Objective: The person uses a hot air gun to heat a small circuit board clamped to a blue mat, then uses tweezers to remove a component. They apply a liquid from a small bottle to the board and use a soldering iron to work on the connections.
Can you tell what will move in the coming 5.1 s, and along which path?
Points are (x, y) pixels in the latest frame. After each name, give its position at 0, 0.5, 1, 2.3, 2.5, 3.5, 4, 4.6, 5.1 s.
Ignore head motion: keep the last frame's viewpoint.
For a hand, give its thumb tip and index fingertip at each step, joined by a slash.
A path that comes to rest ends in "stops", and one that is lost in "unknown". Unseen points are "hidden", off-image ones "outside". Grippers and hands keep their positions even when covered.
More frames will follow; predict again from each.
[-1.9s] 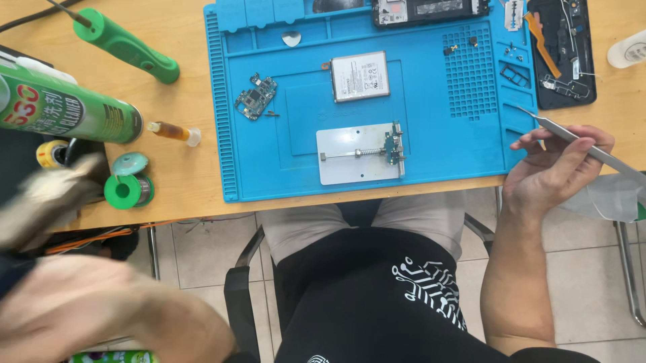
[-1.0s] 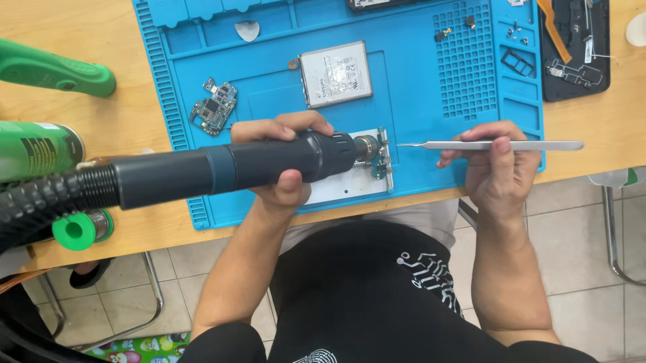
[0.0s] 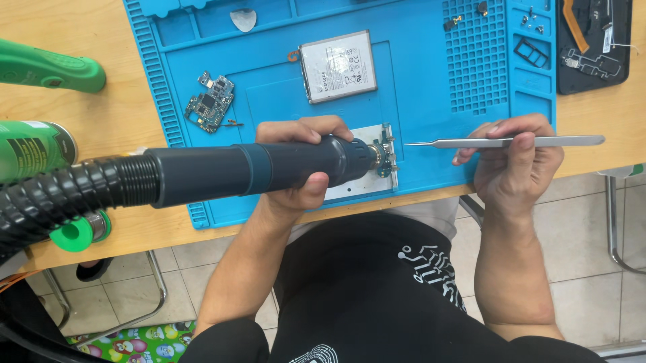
dark hot air gun with hose: (264, 167) (261, 165) (276, 169) (273, 174) (261, 173) (278, 172) (272, 177) (266, 173) (278, 173)
left hand: (322, 177)/(307, 136) (323, 170)/(305, 129) (334, 178)/(318, 135) (334, 177)/(315, 135) (321, 178)/(303, 135) (338, 177)/(321, 134) (328, 184)/(314, 142) (326, 179)/(308, 137) (336, 179)/(319, 137)
right hand: (524, 134)/(495, 134) (529, 132)/(500, 132) (557, 139)/(514, 130) (555, 137)/(514, 130) (554, 137)/(517, 129) (553, 135)/(512, 132) (551, 136)/(517, 132) (543, 132)/(515, 121) (539, 136)/(513, 121)

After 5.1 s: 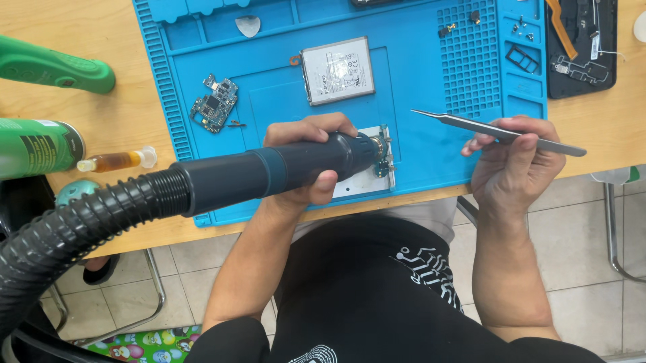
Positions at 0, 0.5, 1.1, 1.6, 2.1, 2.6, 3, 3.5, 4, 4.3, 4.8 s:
dark hot air gun with hose: (279, 168) (268, 196) (266, 178) (270, 167) (272, 171) (280, 180) (275, 170) (272, 171) (276, 173) (281, 171) (270, 163)
left hand: (334, 174)/(319, 134) (320, 200)/(310, 161) (319, 184)/(310, 143) (328, 170)/(313, 132) (328, 174)/(313, 135) (335, 182)/(322, 147) (333, 174)/(319, 135) (328, 173)/(315, 134) (330, 177)/(319, 140) (335, 175)/(324, 138) (328, 166)/(311, 129)
right hand: (530, 137)/(506, 123) (538, 135)/(504, 131) (531, 136)/(499, 136) stops

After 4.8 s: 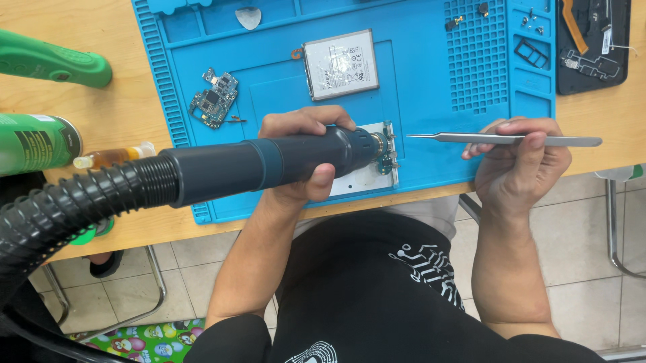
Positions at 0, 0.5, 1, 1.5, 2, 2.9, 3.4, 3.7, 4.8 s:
dark hot air gun with hose: (272, 161) (285, 171) (275, 158) (272, 161) (284, 166) (274, 156) (275, 166) (281, 163) (279, 168)
silver metal tweezers: (505, 139) (504, 140) (503, 140) (501, 140) (503, 140) (512, 125) (521, 117) (523, 118) (536, 119)
left hand: (332, 165)/(314, 126) (340, 175)/(326, 137) (332, 162)/(317, 124) (330, 165)/(315, 127) (340, 174)/(328, 135) (330, 160)/(315, 124) (331, 170)/(318, 132) (337, 167)/(324, 129) (336, 174)/(323, 135)
right hand: (538, 134)/(506, 132) (538, 134)/(505, 132) (535, 134)/(502, 133) (534, 133)/(503, 132) (535, 133)/(502, 132) (550, 113)/(514, 118) (536, 114)/(520, 108) (542, 113)/(523, 109) (558, 113)/(534, 111)

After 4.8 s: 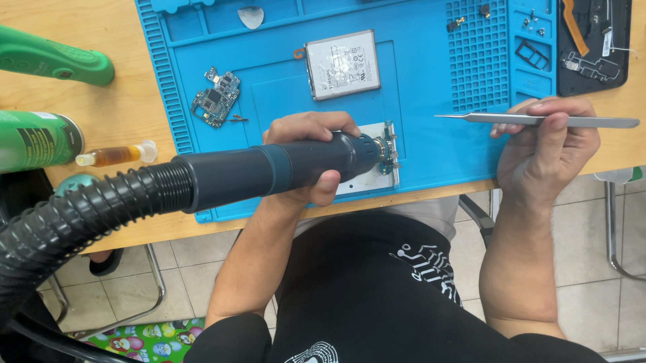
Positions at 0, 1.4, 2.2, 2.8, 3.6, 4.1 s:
dark hot air gun with hose: (282, 166) (303, 118) (320, 131) (311, 118) (317, 131) (310, 118)
silver metal tweezers: (537, 120) (554, 123) stops
left hand: (338, 173)/(325, 134) (365, 140)/(350, 98) (380, 154)/(370, 113) (370, 139)/(355, 96) (378, 153)/(365, 112) (370, 139)/(355, 97)
right hand: (559, 114)/(535, 112) (592, 112)/(553, 117) stops

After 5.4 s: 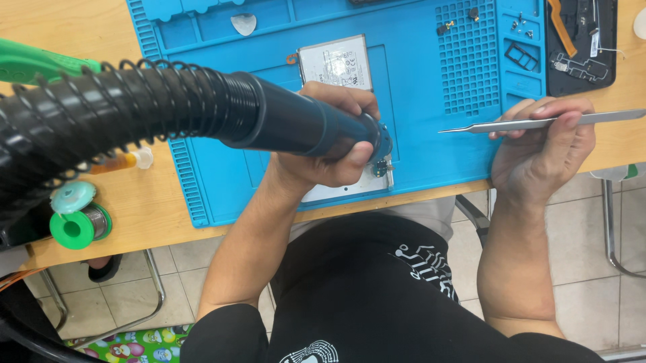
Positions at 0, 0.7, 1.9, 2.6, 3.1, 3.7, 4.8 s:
silver metal tweezers: (543, 123) (543, 124) (540, 123) (538, 122) (483, 134) (478, 135) (496, 127)
right hand: (574, 112)/(539, 117) (574, 112)/(539, 117) (570, 112)/(536, 117) (568, 111)/(535, 117) (483, 123)/(471, 128) (478, 122)/(466, 128) (524, 118)/(495, 119)

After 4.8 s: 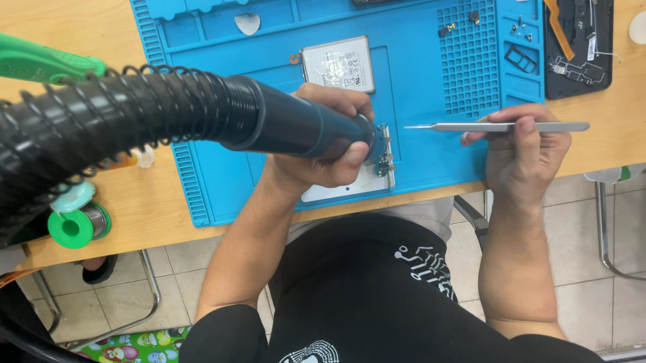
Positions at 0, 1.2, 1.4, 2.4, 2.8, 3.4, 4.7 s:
dark hot air gun with hose: (311, 129) (312, 133) (318, 123) (299, 135) (299, 135) (293, 132) (294, 125)
silver metal tweezers: (497, 127) (520, 109) (518, 109) (476, 135) (471, 135) (494, 131) (479, 138)
left hand: (366, 148)/(352, 109) (366, 157)/(354, 116) (371, 146)/(357, 108) (360, 155)/(345, 114) (357, 153)/(345, 114) (354, 153)/(342, 114) (358, 143)/(341, 105)
right hand: (524, 119)/(495, 120) (540, 116)/(520, 97) (538, 116)/(517, 97) (483, 126)/(460, 128) (478, 128)/(455, 126) (508, 123)/(483, 125) (484, 130)/(462, 129)

